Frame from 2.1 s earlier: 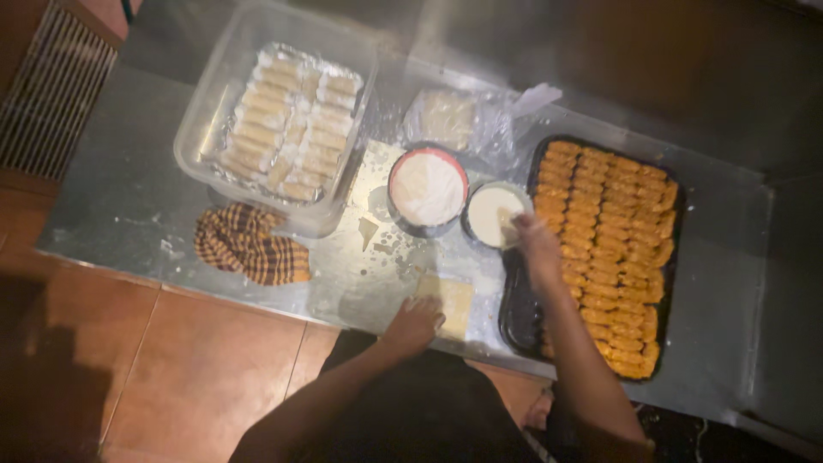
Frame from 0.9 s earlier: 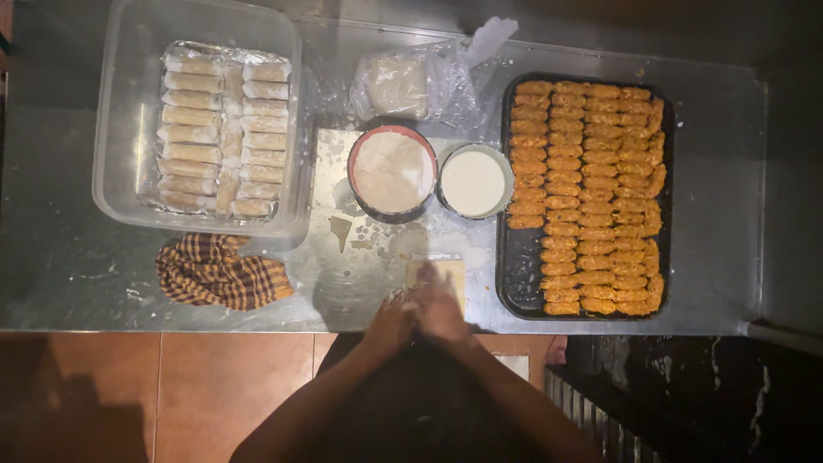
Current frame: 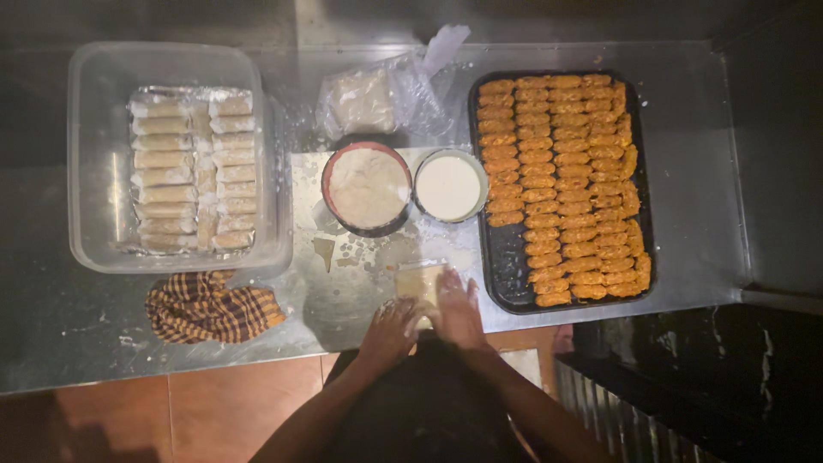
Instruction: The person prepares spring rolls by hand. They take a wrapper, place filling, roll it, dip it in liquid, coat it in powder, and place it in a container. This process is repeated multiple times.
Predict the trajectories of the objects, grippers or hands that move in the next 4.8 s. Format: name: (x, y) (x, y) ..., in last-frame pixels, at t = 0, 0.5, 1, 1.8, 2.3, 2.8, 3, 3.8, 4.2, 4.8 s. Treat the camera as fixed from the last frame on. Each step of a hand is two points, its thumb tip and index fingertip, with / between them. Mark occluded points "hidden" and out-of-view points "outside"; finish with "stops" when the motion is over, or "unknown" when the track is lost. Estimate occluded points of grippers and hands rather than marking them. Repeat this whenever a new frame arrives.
orange filling piece: (505, 219) (505, 219) (497, 226) (454, 280) (429, 311) hidden hidden hidden hidden hidden
left hand: (414, 329)/(416, 307) (412, 333)/(411, 313) (411, 330)/(414, 319) (424, 324)/(421, 304) (422, 319)/(420, 304) (420, 305)/(416, 300) (419, 302)/(419, 286) (415, 293)/(419, 284) stops
right hand: (424, 306)/(441, 274) (442, 291)/(437, 272) (503, 239)/(503, 224) (433, 323)/(429, 312) (441, 320)/(431, 306) (434, 305)/(425, 301) (432, 297)/(426, 293) (430, 293)/(421, 285) (439, 294)/(429, 282) (439, 286)/(426, 274)

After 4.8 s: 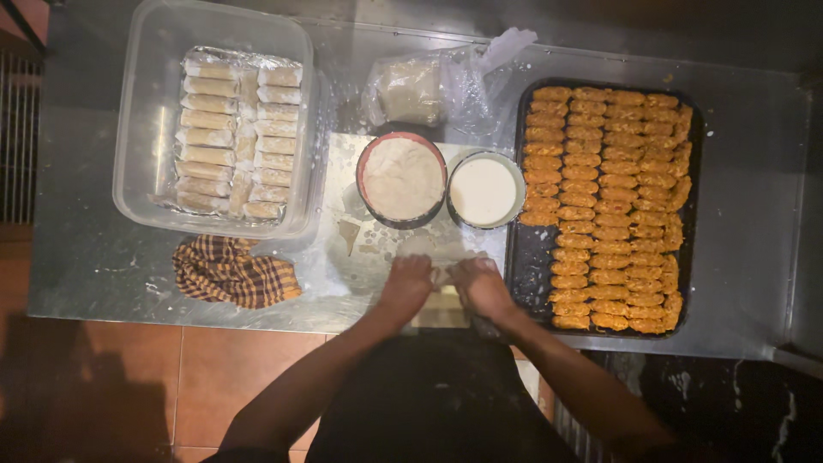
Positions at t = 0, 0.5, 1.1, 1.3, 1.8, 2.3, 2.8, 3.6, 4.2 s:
pale spring roll wrapper: (442, 274) (445, 259) (471, 239) (489, 201) (481, 180) (465, 255) (448, 292) (441, 310) (440, 301)
left hand: (435, 288)/(432, 277) (439, 273)/(436, 252) (433, 263)/(419, 225) (400, 305)/(389, 274) (388, 317)/(381, 298) (489, 274)/(477, 256) (470, 309)/(462, 281) (463, 326)/(459, 294) (463, 312)/(461, 289)
right hand: (457, 288)/(446, 273) (449, 267)/(447, 250) (487, 250)/(482, 237) (489, 213)/(494, 195) (484, 185)/(494, 176) (479, 267)/(472, 241) (471, 334)/(459, 285) (454, 349)/(448, 308) (462, 317)/(444, 301)

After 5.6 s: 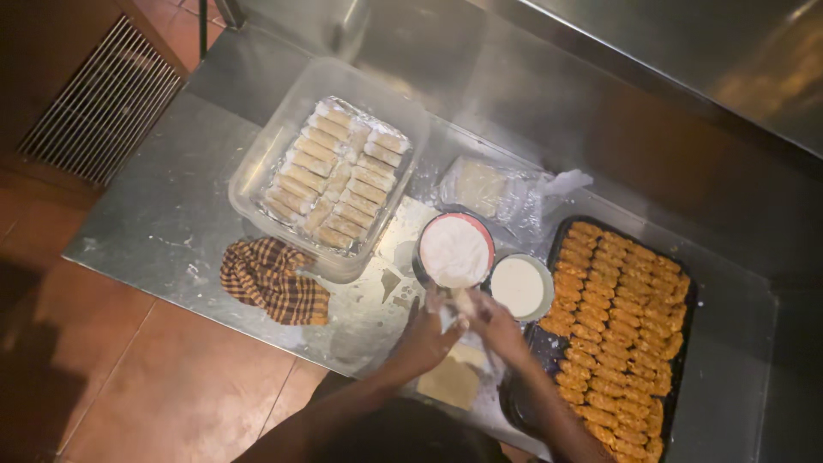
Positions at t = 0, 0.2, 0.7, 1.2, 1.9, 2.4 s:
pale spring roll wrapper: (462, 302) (464, 255) (444, 236) (537, 266) (535, 289) (504, 324)
left hand: (461, 325)/(438, 285) (431, 326)/(406, 288) (395, 338)/(386, 319) (415, 342)/(409, 326) (434, 356)/(429, 342) (522, 332)/(523, 331)
right hand: (465, 319)/(469, 294) (467, 267)/(472, 251) (437, 240)/(449, 235) (527, 275)/(546, 248) (528, 291)/(544, 271) (500, 368)/(519, 351)

